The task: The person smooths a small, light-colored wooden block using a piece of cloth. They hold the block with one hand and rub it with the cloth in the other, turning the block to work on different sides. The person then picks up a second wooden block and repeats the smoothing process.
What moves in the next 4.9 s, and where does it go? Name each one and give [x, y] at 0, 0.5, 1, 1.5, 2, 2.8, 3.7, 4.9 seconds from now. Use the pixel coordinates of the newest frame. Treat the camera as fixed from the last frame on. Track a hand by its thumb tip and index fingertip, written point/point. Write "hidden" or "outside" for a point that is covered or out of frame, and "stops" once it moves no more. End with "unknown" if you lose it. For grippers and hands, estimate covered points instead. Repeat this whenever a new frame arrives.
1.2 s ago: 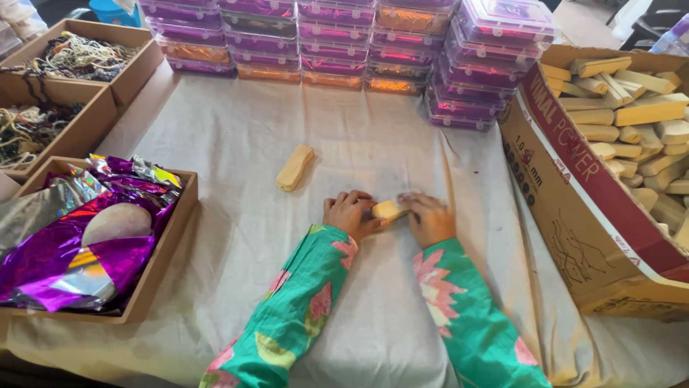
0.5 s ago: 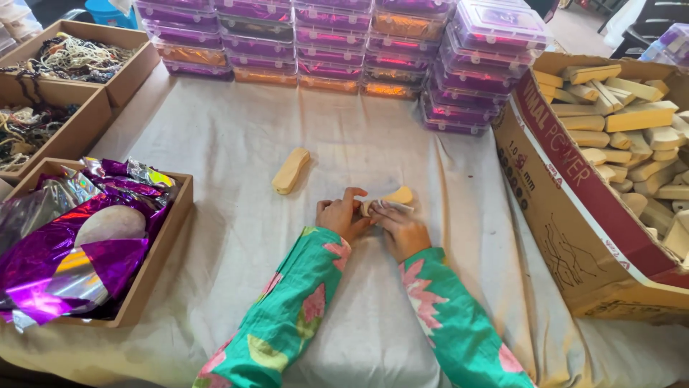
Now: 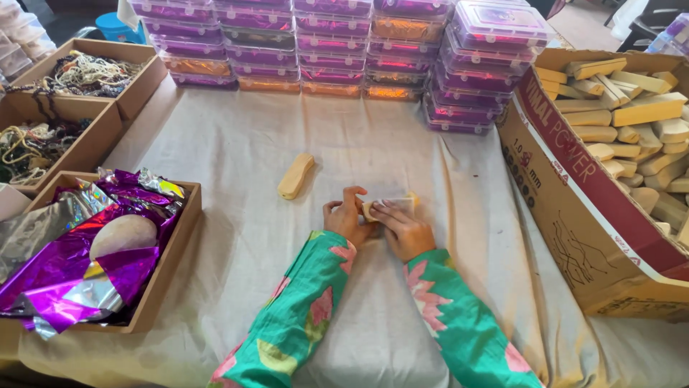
light wooden block: [296, 176] [296, 176] [296, 176] [296, 176] [296, 176] [294, 172] [391, 199] [389, 202]
small white cloth: [380, 205] [392, 201] [403, 197] [408, 197] [438, 187] [449, 190] stops
left hand: [376, 223]/[362, 193] [375, 223]/[363, 189] [376, 228]/[371, 196] [375, 226]/[373, 195] [376, 210]/[373, 196] [294, 189]/[280, 167] [378, 211]/[371, 187] [367, 216]/[366, 189]
right hand: [390, 224]/[375, 208] [381, 230]/[365, 219] [414, 213]/[398, 197] [408, 217]/[389, 203] [439, 196]/[460, 168] [394, 220]/[395, 193] [408, 210]/[416, 183] [415, 207]/[424, 183]

